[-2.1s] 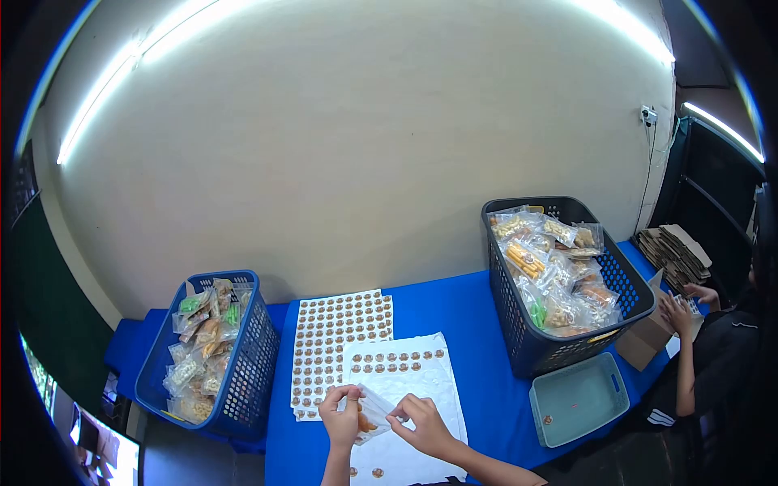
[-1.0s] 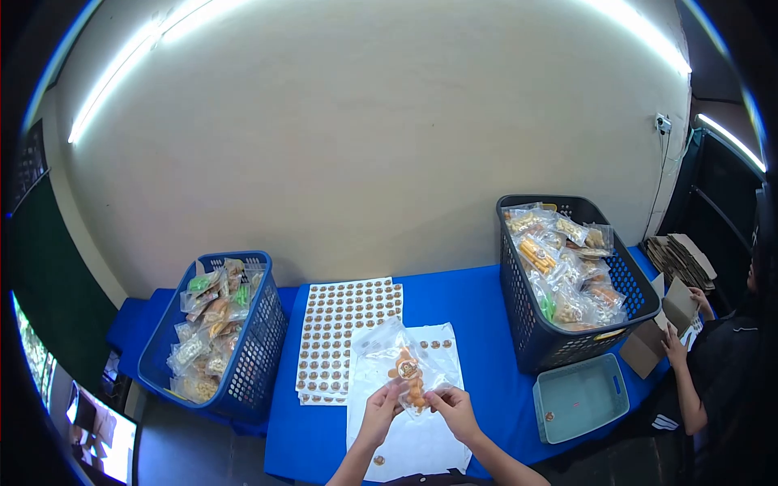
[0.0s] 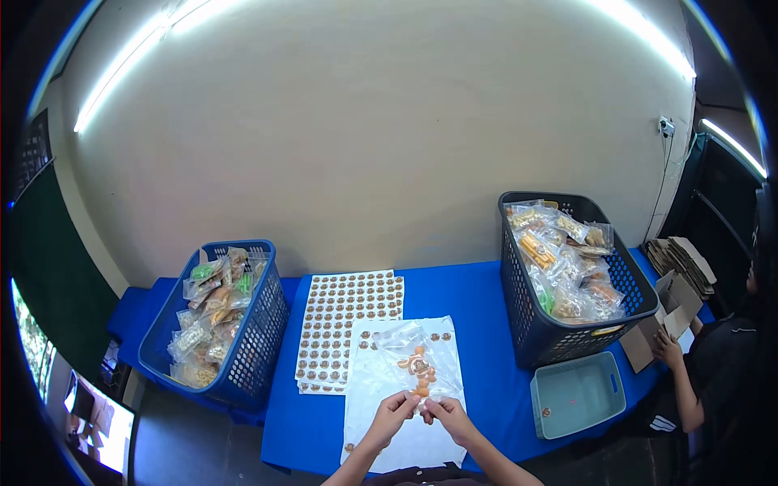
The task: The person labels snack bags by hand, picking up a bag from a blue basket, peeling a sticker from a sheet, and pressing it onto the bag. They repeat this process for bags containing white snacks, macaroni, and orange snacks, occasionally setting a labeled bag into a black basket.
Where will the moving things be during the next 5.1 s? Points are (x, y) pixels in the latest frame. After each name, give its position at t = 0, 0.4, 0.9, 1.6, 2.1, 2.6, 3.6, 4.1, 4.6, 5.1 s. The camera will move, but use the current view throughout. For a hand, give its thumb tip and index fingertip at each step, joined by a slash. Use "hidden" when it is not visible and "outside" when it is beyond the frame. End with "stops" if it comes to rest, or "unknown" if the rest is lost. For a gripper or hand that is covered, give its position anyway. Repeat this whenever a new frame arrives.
clear bag of orange snacks: (417, 366) (412, 380) (410, 391) (430, 384) (556, 298) stops
clear bag of white snacks: (191, 338) (191, 338) (191, 338) (191, 338) (191, 338) (191, 338) (187, 335) (189, 316) (315, 394) (355, 397)
left hand: (415, 397)/(419, 405) (416, 412)/(420, 420) (395, 411)/(403, 418) (393, 411)/(402, 410) (384, 421)/(389, 417) (327, 395)/(332, 390) (205, 350)/(197, 346) (181, 318)/(182, 316) (304, 393)/(310, 391) (352, 403)/(355, 400)
right hand: (427, 403)/(424, 414) (424, 411)/(422, 420) (416, 415)/(414, 417) (445, 408)/(437, 404) (554, 317)/(561, 307) (444, 389)/(439, 395) (390, 392)/(392, 386) (385, 405)/(386, 400) (342, 402)/(352, 379) (362, 413)/(361, 414)

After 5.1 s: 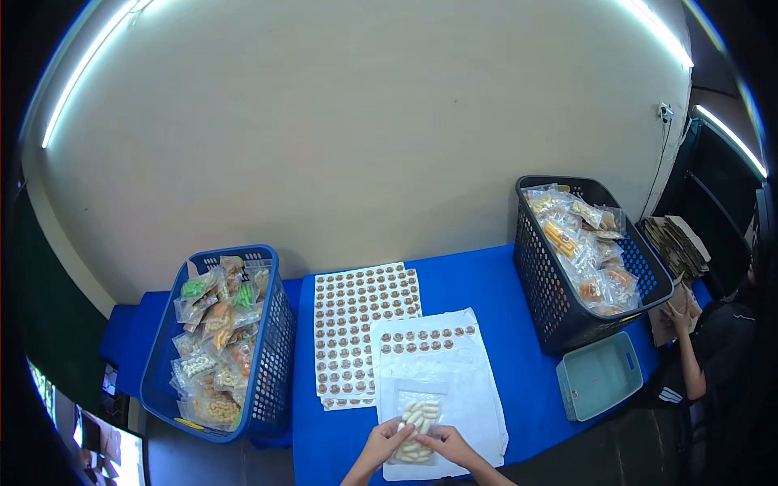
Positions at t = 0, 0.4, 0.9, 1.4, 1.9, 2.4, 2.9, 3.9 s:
clear bag of white snacks: (416, 424) (361, 408) (352, 423) (381, 405) (436, 390) (474, 406) (468, 414) (480, 418)
round brown sticker: (449, 344) (449, 344) (448, 345) (448, 360) (490, 355) (488, 410) (467, 417) (478, 420)
left hand: (408, 427)/(405, 421) (351, 415)/(361, 406) (356, 430)/(355, 422) (385, 414)/(381, 405) (429, 397)/(429, 390) (460, 410)/(461, 402) (452, 414)/(456, 409) (471, 425)/(465, 414)
right hand: (421, 435)/(416, 435) (442, 391)/(439, 390) (450, 353)/(449, 341) (451, 369)/(447, 364) (496, 353)/(495, 351) (494, 405)/(492, 399) (475, 413)/(479, 398) (482, 419)/(495, 402)

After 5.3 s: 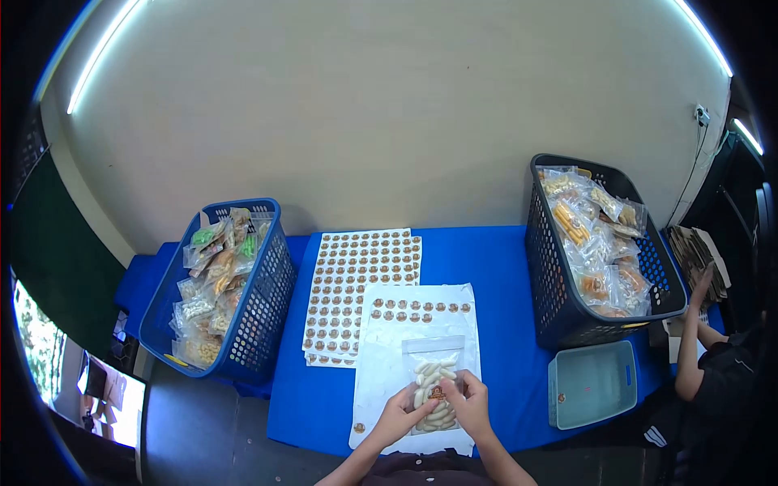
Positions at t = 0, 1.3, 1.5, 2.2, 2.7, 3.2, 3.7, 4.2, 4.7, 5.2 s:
clear bag of white snacks: (434, 386) (435, 386) (436, 385) (431, 378) (435, 379) (419, 381) (422, 377) (423, 379) (418, 391) (354, 374)
round brown sticker: (438, 394) (442, 392) (439, 393) (434, 384) (437, 386) (422, 388) (424, 383) (424, 385) hidden hidden
left hand: (435, 403)/(433, 382) (436, 401)/(432, 380) (436, 402)/(431, 380) (427, 387)/(428, 374) (433, 398)/(429, 379) (417, 383)/(418, 371) (418, 379)/(421, 372) (402, 369)/(411, 362) (415, 373)/(414, 375) (323, 344)/(329, 352)
right hand: (443, 383)/(444, 382) (439, 391)/(443, 383) (440, 384)/(444, 383) (438, 379)/(440, 380) (439, 376)/(439, 375) (426, 380)/(428, 385) (421, 391)/(430, 375) (428, 390)/(430, 378) (425, 379)/(429, 377) (394, 406)/(400, 402)

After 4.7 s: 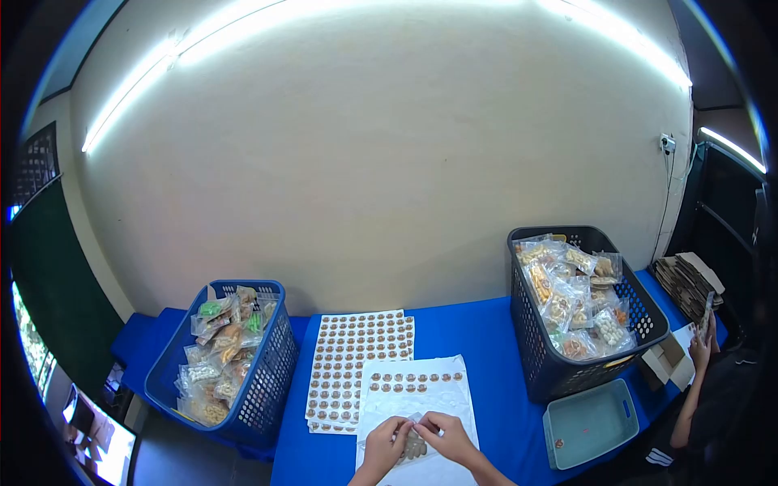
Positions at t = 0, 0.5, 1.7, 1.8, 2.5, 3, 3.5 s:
clear bag of white snacks: (412, 440) (356, 425) (362, 432) (358, 434) (367, 442) (393, 425) (528, 329)
round brown sticker: hidden hidden hidden hidden (375, 440) (392, 426) (528, 331)
left hand: (409, 425)/(408, 427) (330, 401)/(335, 408) (348, 408)/(350, 414) (340, 405)/(342, 409) (351, 399)/(363, 400) (388, 422)/(395, 416) (380, 431)/(389, 422)
right hand: (417, 428)/(421, 428) (391, 450)/(397, 448) (380, 445)/(387, 443) (378, 445)/(385, 443) (400, 463)/(393, 469) (410, 455)/(405, 457) (534, 364)/(525, 366)

